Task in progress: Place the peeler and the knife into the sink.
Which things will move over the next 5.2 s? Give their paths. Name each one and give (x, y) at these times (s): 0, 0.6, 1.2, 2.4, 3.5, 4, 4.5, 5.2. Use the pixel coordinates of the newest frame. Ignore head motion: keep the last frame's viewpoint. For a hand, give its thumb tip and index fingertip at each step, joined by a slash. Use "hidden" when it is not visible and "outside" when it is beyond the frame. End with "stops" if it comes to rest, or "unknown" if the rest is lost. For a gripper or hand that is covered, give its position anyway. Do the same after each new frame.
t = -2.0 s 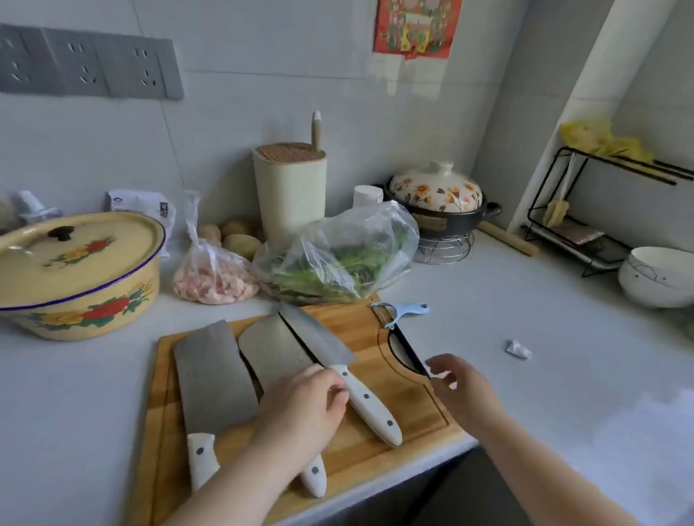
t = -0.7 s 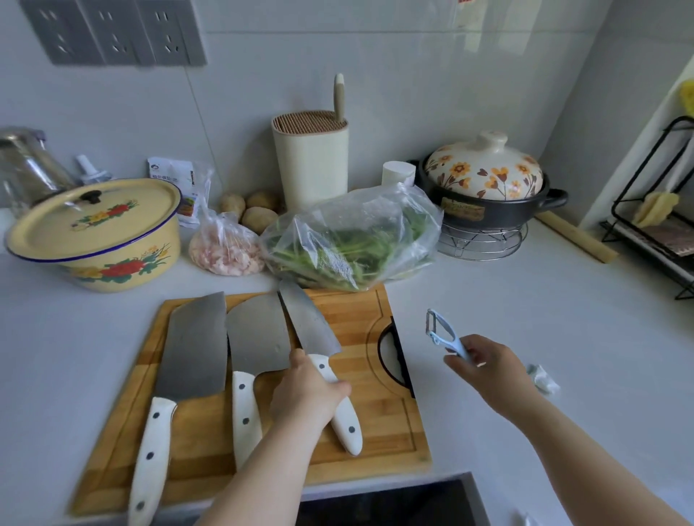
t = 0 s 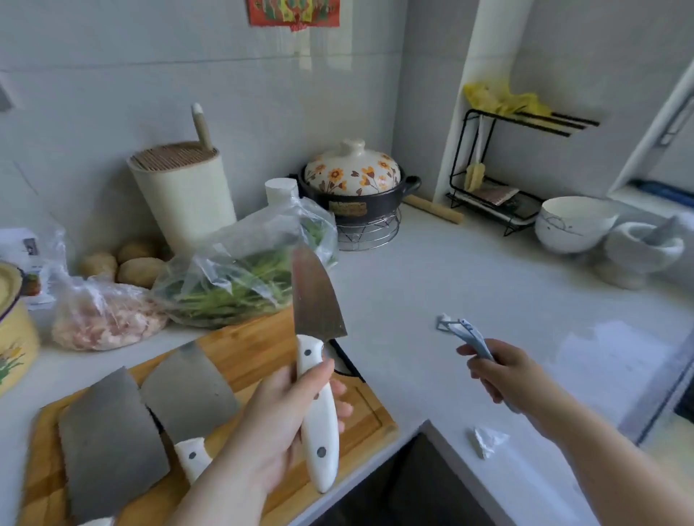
light blue peeler: (473, 337) outside outside outside outside hidden hidden hidden
pointed knife with white handle: (313, 352) (610, 458) outside outside outside stops
left hand: (335, 360)/(340, 372) (619, 497)/(613, 496) outside outside outside outside outside outside/(84, 500)
right hand: (469, 364)/(457, 361) outside outside outside outside outside (501, 495)/(510, 517) (189, 514)/(215, 446)

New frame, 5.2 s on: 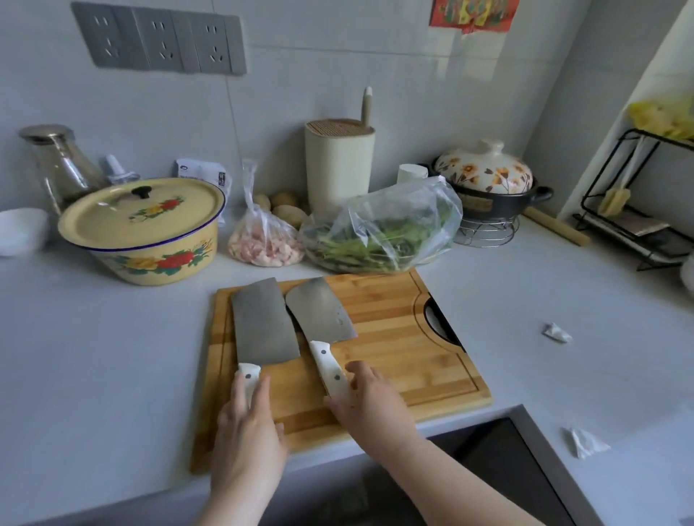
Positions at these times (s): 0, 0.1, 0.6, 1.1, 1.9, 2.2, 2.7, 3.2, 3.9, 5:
rectangular cleaver with white handle: (260, 345) (260, 345) (251, 350) (266, 334) outside outside outside outside outside outside
curved cleaver with white handle: (324, 334) (324, 334) (323, 337) (369, 350) hidden hidden hidden hidden outside outside
left hand: (280, 401)/(260, 350) (267, 410)/(245, 351) (254, 395)/(245, 380) (256, 396)/(252, 348) outside outside outside outside outside outside
right hand: (324, 388)/(341, 353) (325, 396)/(337, 357) (323, 386)/(338, 362) (363, 401)/(379, 397) unknown

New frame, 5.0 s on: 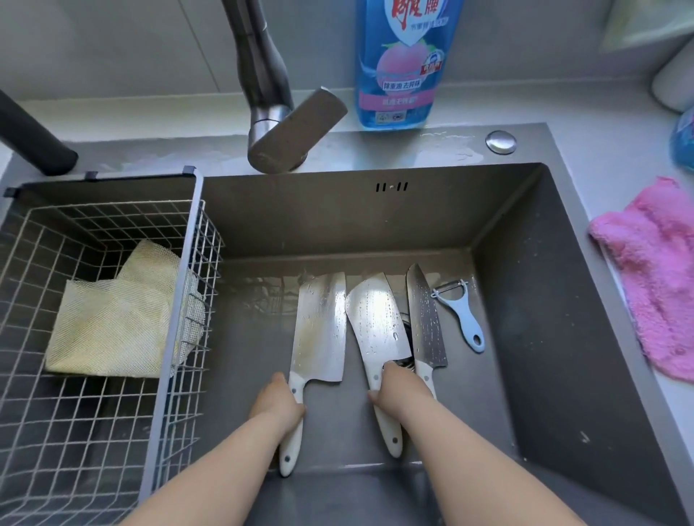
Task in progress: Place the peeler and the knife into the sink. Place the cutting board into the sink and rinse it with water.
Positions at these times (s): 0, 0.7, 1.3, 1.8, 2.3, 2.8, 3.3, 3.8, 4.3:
rectangular cleaver with white handle: (309, 358) outside stops
curved cleaver with white handle: (380, 349) (365, 401) hidden hidden hidden hidden hidden hidden hidden
bamboo cutting board: outside outside outside outside outside outside outside (7, 513) (94, 385)
left hand: (297, 399)/(286, 389) outside unknown
right hand: (373, 387)/(385, 376) (275, 380)/(263, 398) outside outside outside outside outside unknown

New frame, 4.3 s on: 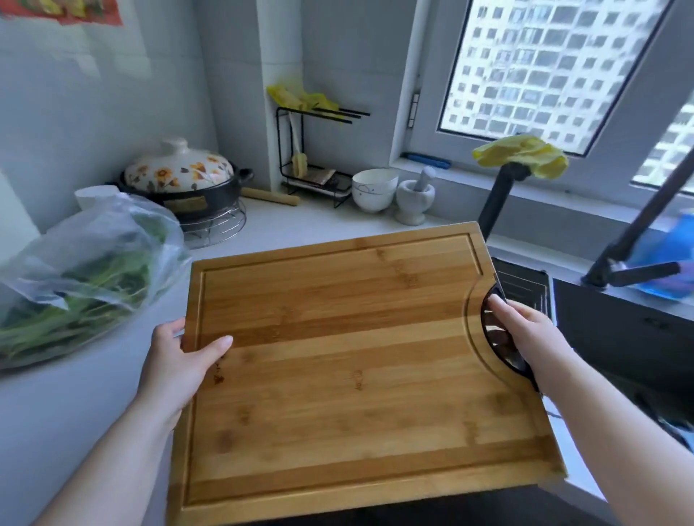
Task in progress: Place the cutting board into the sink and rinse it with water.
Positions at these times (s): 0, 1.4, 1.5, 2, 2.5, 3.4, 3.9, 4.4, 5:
bamboo cutting board: (352, 369) outside outside outside (676, 371) (604, 429) (590, 436) (625, 399) (625, 399)
left hand: (238, 335)/(199, 323) (599, 314)/(578, 305) (598, 317)/(581, 307) (592, 342)/(584, 311) (566, 345)/(566, 332) (558, 372)/(558, 336) (568, 355)/(566, 324) (580, 336)/(562, 300) (576, 339)/(556, 300)
right hand: (484, 294)/(471, 306) outside outside outside outside outside outside (671, 297)/(683, 285) (650, 270)/(652, 269)

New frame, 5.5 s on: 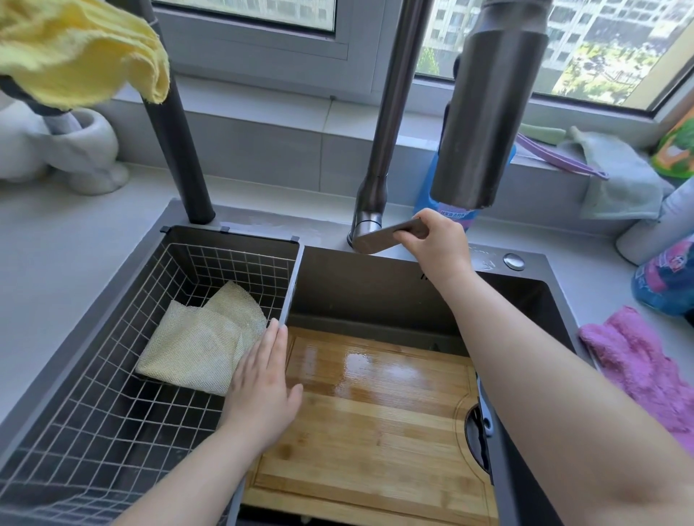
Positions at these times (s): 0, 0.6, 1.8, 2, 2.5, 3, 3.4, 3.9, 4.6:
bamboo cutting board: (372, 422) (372, 422) (370, 423) (368, 423) (378, 423) (378, 416) (348, 422) (432, 402) (451, 424)
left hand: (301, 365)/(273, 307) (301, 364)/(273, 307) (292, 424)/(300, 359) (298, 407)/(301, 358) (309, 372)/(315, 323) (311, 370)/(315, 321) (310, 370)/(313, 319) (410, 350)/(404, 300) (494, 435)/(474, 344)
right hand: (396, 228)/(405, 222) (395, 227)/(406, 221) (475, 431)/(489, 428) (474, 439)/(471, 435) (485, 422)/(486, 433) (469, 368)/(471, 385) (427, 384)/(430, 389) (533, 351)/(561, 372) (566, 356)/(602, 383)

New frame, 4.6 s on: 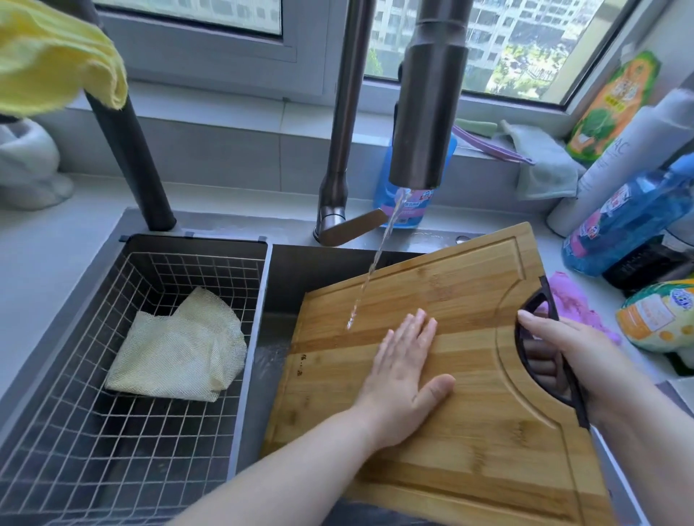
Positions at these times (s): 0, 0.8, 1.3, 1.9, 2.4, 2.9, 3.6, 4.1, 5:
bamboo cutting board: (423, 374) (434, 385) (430, 371) (447, 348) (459, 339) (439, 345) (456, 377) (445, 372) (441, 381)
left hand: (459, 382)/(436, 312) (395, 363)/(381, 322) (309, 300)/(283, 292) (297, 277)/(269, 271) (352, 278)/(310, 250) (334, 267)/(303, 240) (337, 280)/(302, 260) (400, 289)/(354, 254) (425, 401)/(398, 331)
right hand: (510, 312)/(538, 328) (541, 307)/(540, 331) unknown

